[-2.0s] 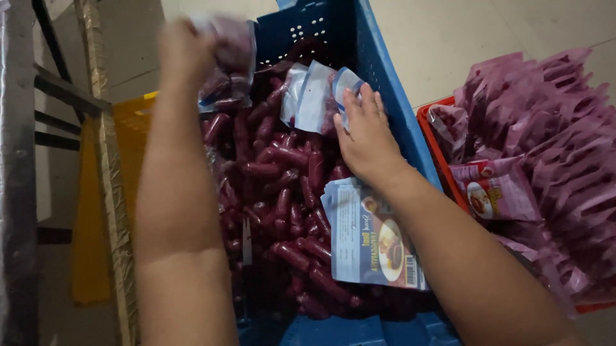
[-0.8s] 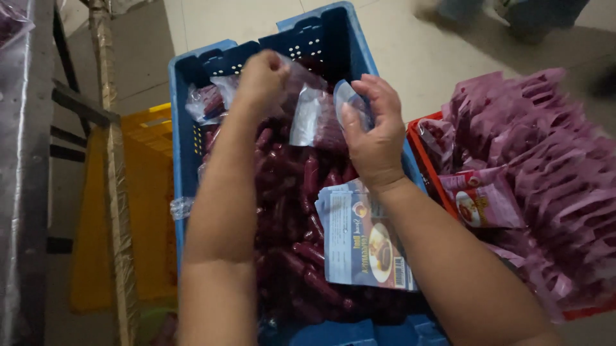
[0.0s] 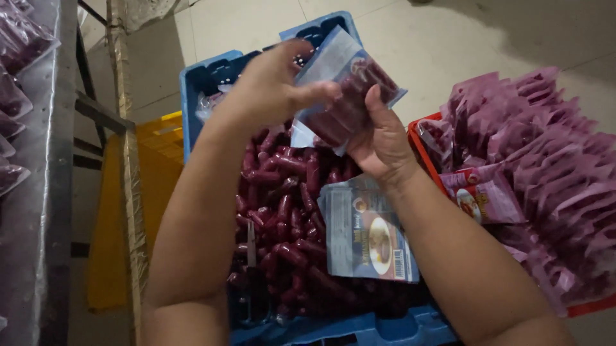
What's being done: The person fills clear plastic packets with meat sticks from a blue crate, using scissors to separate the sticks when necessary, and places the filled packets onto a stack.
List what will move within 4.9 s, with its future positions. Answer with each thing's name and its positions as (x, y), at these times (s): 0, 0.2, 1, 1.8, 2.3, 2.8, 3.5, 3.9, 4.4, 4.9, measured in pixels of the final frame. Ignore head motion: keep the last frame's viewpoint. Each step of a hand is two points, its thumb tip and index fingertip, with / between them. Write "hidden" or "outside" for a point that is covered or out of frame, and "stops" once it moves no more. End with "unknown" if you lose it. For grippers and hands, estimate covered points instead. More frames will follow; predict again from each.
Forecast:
filled packet of meat sticks: (346, 88) (336, 86) (237, 89) (237, 89) (237, 89) (237, 89) (237, 89) (237, 89) hidden hidden
filled packet of meat sticks: (308, 135) (308, 135) (308, 135) (320, 125) (296, 75) (257, 86) stops
filled packet of meat sticks: hidden hidden (347, 109) (350, 105) (354, 102) (371, 104) (331, 94) (293, 93) stops
left hand: (339, 92)/(311, 47) (320, 62)/(318, 67) (320, 120)/(303, 137) (315, 114)/(303, 125) (300, 68)/(297, 71) (284, 80)/(281, 89) (315, 95)/(318, 95) (259, 94)/(256, 97) (113, 138)/(121, 148) (178, 190)/(172, 194)
right hand: (373, 91)/(350, 82) (393, 82)/(351, 64) (339, 141)/(356, 127) (349, 117)/(356, 126) (353, 114)/(359, 121) (378, 96)/(373, 112) (356, 98)/(353, 83) (357, 100)/(356, 91) (342, 111)/(345, 103) (338, 114)/(337, 108)

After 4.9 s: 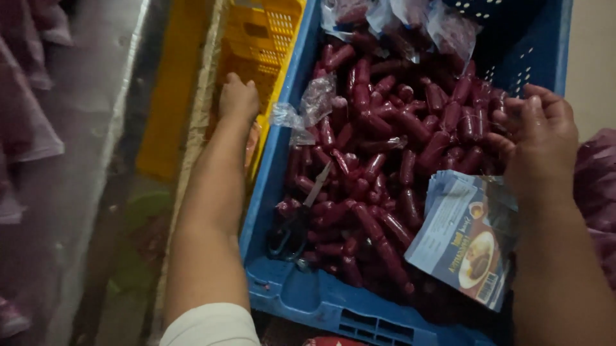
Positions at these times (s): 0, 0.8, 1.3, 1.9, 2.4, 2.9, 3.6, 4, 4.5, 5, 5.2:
clear packet with blue label: hidden hidden (480, 251) (469, 233) (480, 223) (495, 182) outside outside outside outside (590, 142)
stack of empty blue-label packets: (464, 236) (464, 236) (464, 236) (464, 236) (464, 236) (464, 236) (464, 236) (464, 236) (464, 250) (382, 222) (391, 226)
left hand: (248, 81)/(237, 82) (361, 86)/(361, 76) (363, 162)/(366, 151) (375, 179)/(378, 169) (461, 220)/(469, 146) (464, 154)/(460, 140) outside (610, 198)/outside (523, 261)/(506, 206) (373, 218)/(360, 182) (392, 222)/(378, 181)
right hand: (532, 98)/(528, 89) (538, 114)/(538, 107) (501, 216)/(496, 191) (486, 223)/(504, 201) (493, 193)/(488, 192) outside outside outside outside outside outside

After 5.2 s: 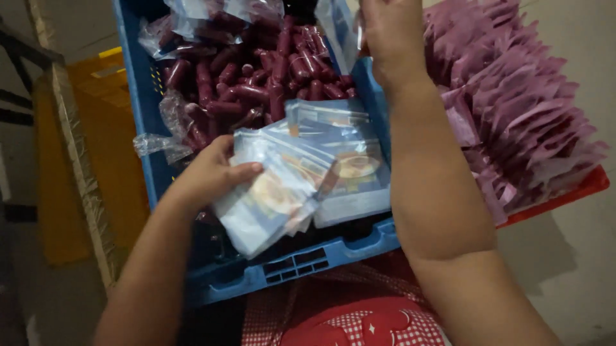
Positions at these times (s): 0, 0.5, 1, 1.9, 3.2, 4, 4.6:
clear packet with blue label: (340, 31) (352, 33) (344, 44) (352, 36) (313, 53) (315, 55) (313, 63)
stack of empty blue-label packets: (294, 178) (327, 173) (328, 171) (277, 214) (277, 205) (291, 191) (291, 191)
left hand: (267, 172)/(252, 148) (334, 161)/(298, 111) (324, 152)/(321, 120) (227, 224)/(248, 198) (255, 210)/(286, 199) (208, 114)/(208, 112) (220, 134)/(212, 128)
right hand: outside outside/(382, 5) outside/(372, 12) outside/(380, 3) (321, 22)/(309, 16) (328, 28)/(310, 14) (321, 35)/(304, 23)

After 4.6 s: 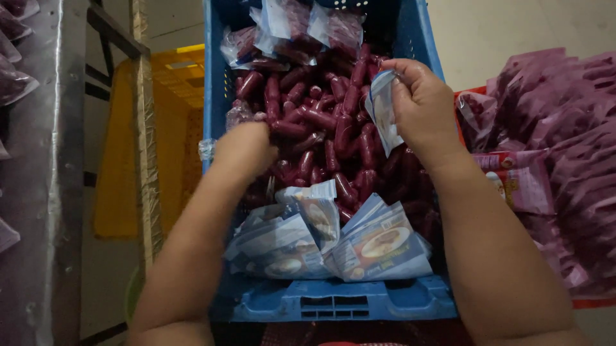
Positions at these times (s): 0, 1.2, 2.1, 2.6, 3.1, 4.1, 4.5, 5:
clear packet with blue label: (385, 111) (404, 98) (385, 110) (385, 100) (398, 83) (395, 100) (376, 102) (396, 88)
dark red meat stick: hidden hidden (342, 80) (380, 111) (375, 109) (366, 104) (344, 101) (358, 98)
left hand: (271, 153)/(264, 145) (327, 93)/(316, 84) (350, 99)/(346, 56) (395, 119)/(389, 98) (366, 112)/(363, 117) (352, 108)/(346, 102) (341, 104)/(332, 99) (352, 92)/(345, 96)
right hand: (398, 83)/(383, 68) (431, 78)/(417, 46) (401, 82)/(386, 60) (401, 87)/(383, 66) (402, 76)/(383, 67) (380, 116)/(388, 100) (378, 106)/(372, 91) (381, 93)/(389, 83)

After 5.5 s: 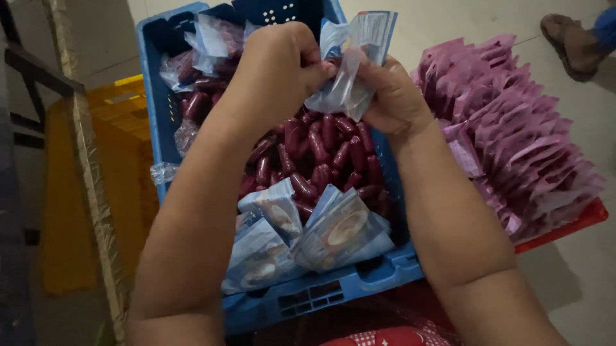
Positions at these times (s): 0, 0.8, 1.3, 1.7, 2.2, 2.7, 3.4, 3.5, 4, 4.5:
clear packet with blue label: (353, 63) (345, 69) (334, 67) (321, 77) (350, 37) (344, 45) (330, 66) (323, 73) (301, 91) (335, 75)
dark red meat stick: (330, 67) (317, 65) (317, 64) (315, 95) (342, 58) (332, 67) (318, 90) (314, 99) (296, 125) (336, 110)
dark red meat stick: hidden hidden hidden hidden hidden hidden (227, 73) (214, 74) (271, 107) (334, 95)
left hand: (333, 64)/(313, 76) (298, 62)/(320, 53) (261, 53)/(277, 43) (297, 59)/(298, 67) (280, 43)/(289, 51) (314, 105)/(311, 91) (222, 87)/(215, 67) (208, 88)/(199, 70) (268, 116)/(258, 99) (310, 77)/(291, 79)
right hand: (355, 60)/(340, 43) (338, 69)/(331, 48) (336, 62)/(326, 46) (353, 44)/(320, 53) (373, 33)/(352, 26) (354, 53)/(348, 45) (358, 38)/(331, 52) (354, 34)/(317, 51) (317, 67)/(297, 69) (342, 53)/(331, 61)

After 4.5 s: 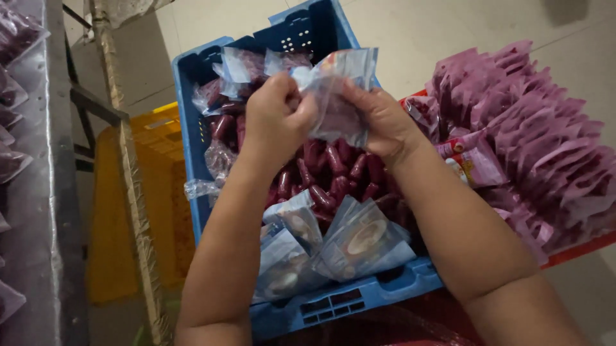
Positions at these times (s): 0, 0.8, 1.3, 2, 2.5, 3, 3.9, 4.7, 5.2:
clear packet with blue label: (337, 96) (373, 57) (372, 59) (362, 66) (362, 68) (357, 75) (314, 120) (324, 103) (321, 107)
dark red meat stick: (339, 128) (370, 88) (367, 93) (360, 96) (361, 96) (358, 103) (320, 147) (335, 131) (330, 134)
dark red meat stick: (337, 114) (375, 74) (373, 77) (364, 82) (366, 82) (362, 88) (319, 135) (335, 117) (331, 120)
dark red meat stick: hidden hidden hidden hidden (332, 149) (275, 102) (308, 115) (335, 109) (331, 112)
left hand: (314, 100)/(298, 102) (332, 84)/(330, 91) (328, 132)/(333, 114) (310, 147)/(316, 127) (332, 153)/(334, 138) (285, 112)/(291, 109) (314, 128)/(302, 120) (257, 101)/(254, 82) (270, 96)/(270, 75)
right hand: (341, 77)/(333, 85) (427, 35)/(373, 37) (425, 38)/(375, 36) (409, 43)/(368, 46) (412, 43)/(368, 44) (402, 45)/(361, 50) (324, 99)/(307, 106) (346, 72)/(316, 85) (346, 76)/(315, 86)

